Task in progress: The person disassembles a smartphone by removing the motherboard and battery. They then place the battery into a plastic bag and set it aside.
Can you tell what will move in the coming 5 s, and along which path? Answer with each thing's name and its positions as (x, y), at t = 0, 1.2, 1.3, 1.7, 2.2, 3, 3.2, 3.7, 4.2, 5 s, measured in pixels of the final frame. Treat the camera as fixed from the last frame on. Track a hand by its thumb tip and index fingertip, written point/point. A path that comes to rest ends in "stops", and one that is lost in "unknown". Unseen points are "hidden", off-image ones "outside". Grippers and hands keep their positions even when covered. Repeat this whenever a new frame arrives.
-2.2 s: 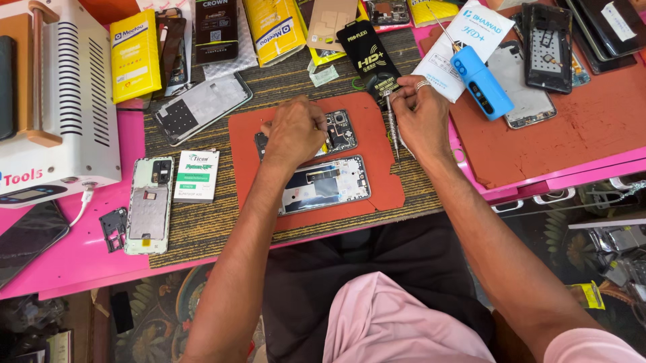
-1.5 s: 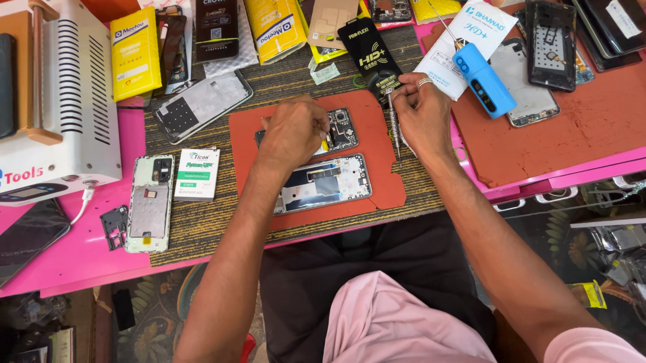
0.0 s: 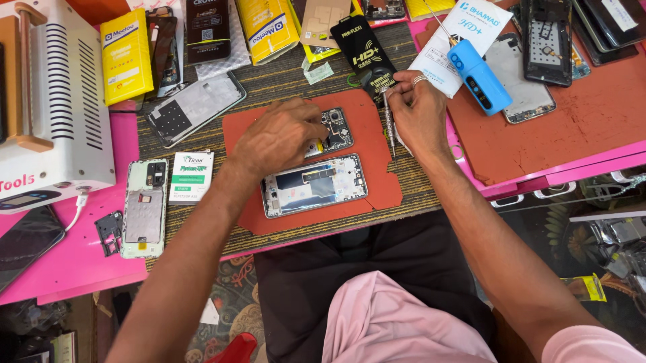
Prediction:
left hand: (310, 144)/(322, 140) (320, 163)/(324, 143) (321, 163)/(324, 144) (319, 163)/(323, 145) (317, 159)/(321, 146) (316, 160)/(321, 143) (321, 157)/(312, 114) (332, 168)/(324, 122) (335, 168)/(326, 110) (333, 169)/(326, 107)
right hand: (390, 92)/(396, 79) (390, 91)/(393, 80) (378, 100)/(381, 92) (329, 139)/(337, 137) (332, 136)/(341, 137) (331, 138)/(339, 138) (332, 140)/(340, 142) (335, 143)/(338, 142) (357, 120)/(352, 122) (361, 132)/(358, 131)

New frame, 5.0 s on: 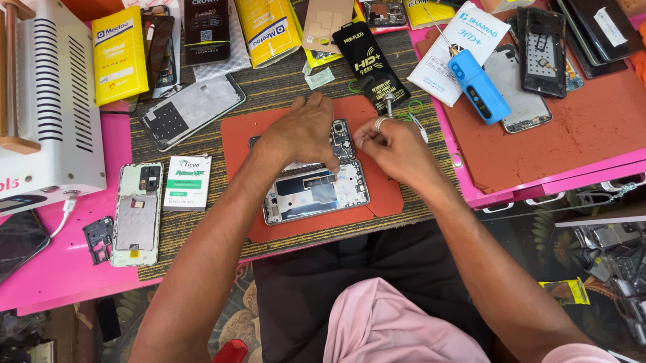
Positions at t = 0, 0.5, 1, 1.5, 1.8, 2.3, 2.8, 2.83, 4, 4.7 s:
opened smartphone chassis with motherboard and battery: (304, 145) (302, 147) (302, 149) (303, 157) (303, 159) (311, 93) (276, 98) (273, 108) (286, 118) (291, 119)
left hand: (332, 175)/(325, 112) (327, 147)/(321, 126) (321, 150)/(318, 131) (318, 148)/(310, 132) (319, 150)/(313, 131) (333, 235)/(337, 206) (227, 90)/(281, 69) (226, 89)/(280, 68) (245, 91)/(292, 78) (251, 91)/(293, 87)
right hand: (361, 139)/(357, 137) (369, 134)/(366, 128) (342, 143)/(334, 112) (339, 155)/(333, 122) (339, 160)/(337, 135) (350, 111)/(348, 96) (312, 139)/(314, 118) (310, 143)/(313, 120) (313, 181)/(309, 141) (321, 184)/(312, 143)

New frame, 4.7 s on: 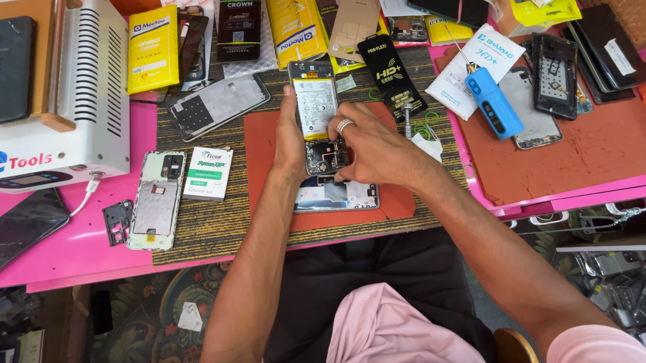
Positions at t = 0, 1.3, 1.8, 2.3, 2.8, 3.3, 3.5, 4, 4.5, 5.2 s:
opened smartphone chassis with motherboard and battery: (319, 118) (318, 116) (321, 117) (322, 117) (320, 115) (323, 118) (323, 118) (317, 116) (326, 90) (352, 133)
left hand: (284, 89)/(322, 90) (285, 89)/(324, 87) (287, 91)/(324, 90) (288, 92)/(324, 89) (287, 90)/(332, 93) (292, 92)/(327, 94) (292, 93)/(328, 95) (281, 91)/(325, 89) (260, 85)/(301, 60) (351, 114)/(354, 104)
right hand: (341, 180)/(337, 141) (336, 181)/(336, 141) (333, 180)/(334, 141) (333, 180)/(334, 141) (323, 183)/(320, 145) (323, 185)/(323, 146) (324, 185)/(323, 147) (334, 162)/(334, 136) (373, 107)/(375, 91) (364, 108)/(370, 75)

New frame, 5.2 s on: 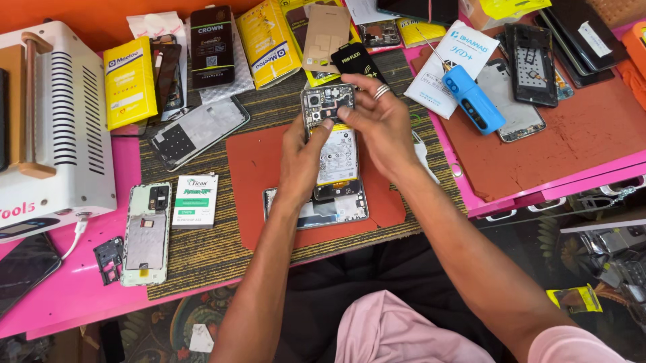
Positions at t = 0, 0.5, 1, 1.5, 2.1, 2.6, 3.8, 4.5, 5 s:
opened smartphone chassis with motherboard and battery: (333, 141) (332, 147) (333, 146) (333, 147) (334, 148) (333, 147) (297, 69) stops
left hand: (329, 122)/(332, 111) (326, 130)/(328, 109) (322, 136)/(328, 109) (319, 143)/(324, 112) (319, 139)/(329, 117) (318, 139)/(326, 113) (280, 62)/(285, 38) (284, 64)/(290, 49) (281, 63)/(286, 47)
right hand: (342, 114)/(345, 79) (339, 136)/(348, 81) (343, 137)/(350, 81) (343, 138)/(350, 83) (345, 139)/(350, 83) (344, 139)/(350, 82) (305, 60)/(306, 2) (305, 62)/(315, 23) (322, 49)/(318, 27)

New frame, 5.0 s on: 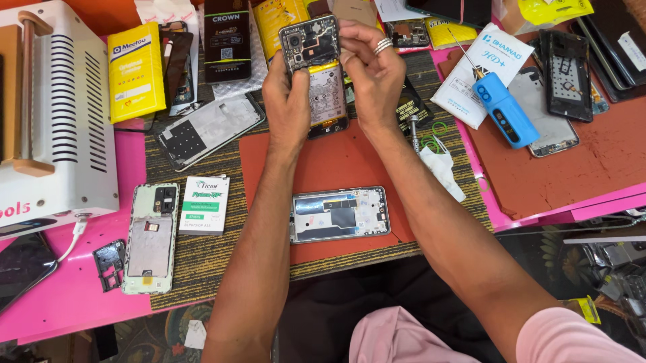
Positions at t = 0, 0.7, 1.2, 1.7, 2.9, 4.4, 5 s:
left hand: (301, 68)/(308, 51) (305, 64)/(308, 49) (318, 65)/(312, 50) (318, 65)/(308, 44) (303, 63)/(303, 49) (320, 62)/(311, 42) (321, 67)/(314, 45)
right hand: (347, 56)/(346, 32) (349, 50)/(349, 36) (344, 53)/(347, 34) (339, 58)/(334, 33) (335, 63)/(329, 41) (451, 136)/(459, 136) (440, 146)/(449, 143)

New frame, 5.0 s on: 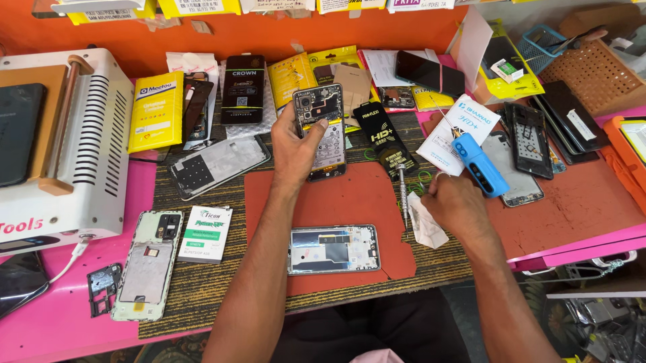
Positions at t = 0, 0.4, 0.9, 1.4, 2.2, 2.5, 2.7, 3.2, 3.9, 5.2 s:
opened smartphone chassis with motherboard and battery: (321, 132) (321, 134) (326, 138) (328, 138) (331, 137) (331, 137) (332, 138) (333, 138) (332, 147) (332, 144)
thin metal pry tool: hidden hidden hidden (360, 101) (354, 99) (354, 99) (355, 102) (359, 100) (362, 106) (357, 131)
left hand: (325, 122)/(319, 105) (325, 124)/(320, 106) (330, 125)/(326, 107) (333, 126)/(328, 108) (334, 127)/(331, 112) stops
right hand: (425, 196)/(433, 194) (428, 190)/(436, 191) (421, 151)/(421, 134) (371, 103)/(378, 101) (359, 103)/(363, 103) (359, 105)/(363, 106) (358, 107)/(361, 106) (365, 100)/(368, 97) (364, 109)/(368, 102) (365, 134)/(373, 135)

